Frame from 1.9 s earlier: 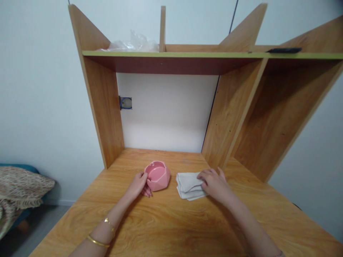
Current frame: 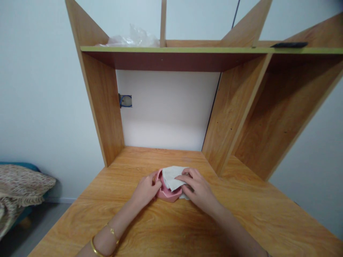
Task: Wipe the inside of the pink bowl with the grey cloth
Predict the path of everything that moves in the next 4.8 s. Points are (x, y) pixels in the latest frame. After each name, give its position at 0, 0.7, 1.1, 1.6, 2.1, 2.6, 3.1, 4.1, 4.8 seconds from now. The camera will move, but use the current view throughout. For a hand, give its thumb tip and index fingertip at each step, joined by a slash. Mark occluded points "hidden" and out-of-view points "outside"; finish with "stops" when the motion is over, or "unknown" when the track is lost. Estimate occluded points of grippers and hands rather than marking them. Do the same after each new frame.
pink faceted bowl: (167, 190) (175, 188) (176, 175) (177, 177) (174, 182) (173, 185) (173, 189) (173, 178) (171, 193)
grey cloth: (174, 178) (185, 188) (186, 187) (189, 190) (186, 191) (184, 189) (183, 192) (185, 189) (183, 196)
left hand: (160, 182)/(164, 176) (171, 191)/(170, 172) (181, 196)/(166, 168) (181, 199)/(168, 171) (173, 201)/(166, 167) (173, 197)/(168, 171) (171, 200)/(171, 172) (175, 195)/(166, 166) (173, 198)/(169, 171)
right hand: (183, 185)/(175, 180) (187, 184)/(186, 168) (185, 177)/(184, 168) (183, 175)/(194, 162) (184, 179)/(193, 161) (183, 177)/(196, 159) (182, 182)/(190, 162) (184, 178)/(191, 163) (184, 186)/(185, 164)

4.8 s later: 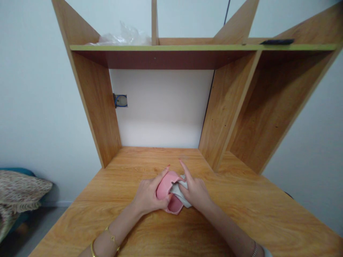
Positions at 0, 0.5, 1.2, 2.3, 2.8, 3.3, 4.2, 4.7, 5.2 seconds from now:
pink faceted bowl: (169, 191) (172, 175) (170, 183) (174, 174) (172, 174) (174, 180) (171, 177) (171, 175) (170, 183)
grey cloth: (181, 193) (183, 189) (183, 191) (184, 189) (183, 194) (187, 197) (183, 193) stops
left hand: (170, 195)/(167, 170) (178, 195)/(161, 164) (172, 198)/(164, 166) (178, 197)/(160, 163) (173, 194)/(161, 162) (170, 200)/(166, 165) (169, 186)/(161, 162) (174, 192)/(160, 162) (171, 197)/(165, 168)
right hand: (182, 184)/(182, 161) (184, 176)/(185, 162) (181, 178)/(188, 158) (185, 175)/(189, 158) (178, 176)/(185, 161) (183, 177)/(189, 158) (184, 177)/(185, 160) (180, 178)/(182, 162) (182, 175)/(187, 158)

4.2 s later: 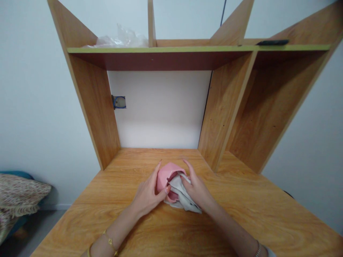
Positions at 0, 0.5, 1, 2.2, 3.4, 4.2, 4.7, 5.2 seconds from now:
pink faceted bowl: (169, 178) (169, 176) (169, 184) (157, 168) (201, 167) stops
grey cloth: (182, 194) (182, 195) (183, 194) (169, 210) (169, 210) (170, 211) (169, 205) (170, 204)
left hand: (168, 187)/(160, 163) (173, 193)/(159, 163) (170, 198)/(164, 169) (153, 171)/(151, 165) (167, 186)/(167, 191) (169, 198)/(163, 201) (168, 191)/(164, 194) (166, 187)/(162, 190)
right hand: (183, 177)/(184, 161) (179, 178)/(181, 163) (181, 176)/(186, 159) (172, 180)/(169, 176) (211, 166)/(208, 162) (209, 163)/(210, 156) (174, 184)/(168, 190) (176, 191)/(180, 191)

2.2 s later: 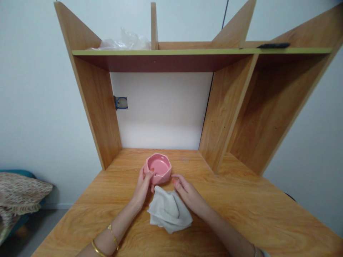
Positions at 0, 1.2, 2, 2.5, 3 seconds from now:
pink faceted bowl: (158, 168) (202, 169) stops
left hand: (155, 171)/(152, 166) (168, 187)/(168, 191) (170, 199)/(164, 202) (169, 192)/(165, 194) (167, 188)/(163, 190)
right hand: (173, 180)/(170, 176) (213, 168)/(209, 163) (210, 164)/(211, 158) (175, 184)/(169, 191) (177, 191)/(181, 192)

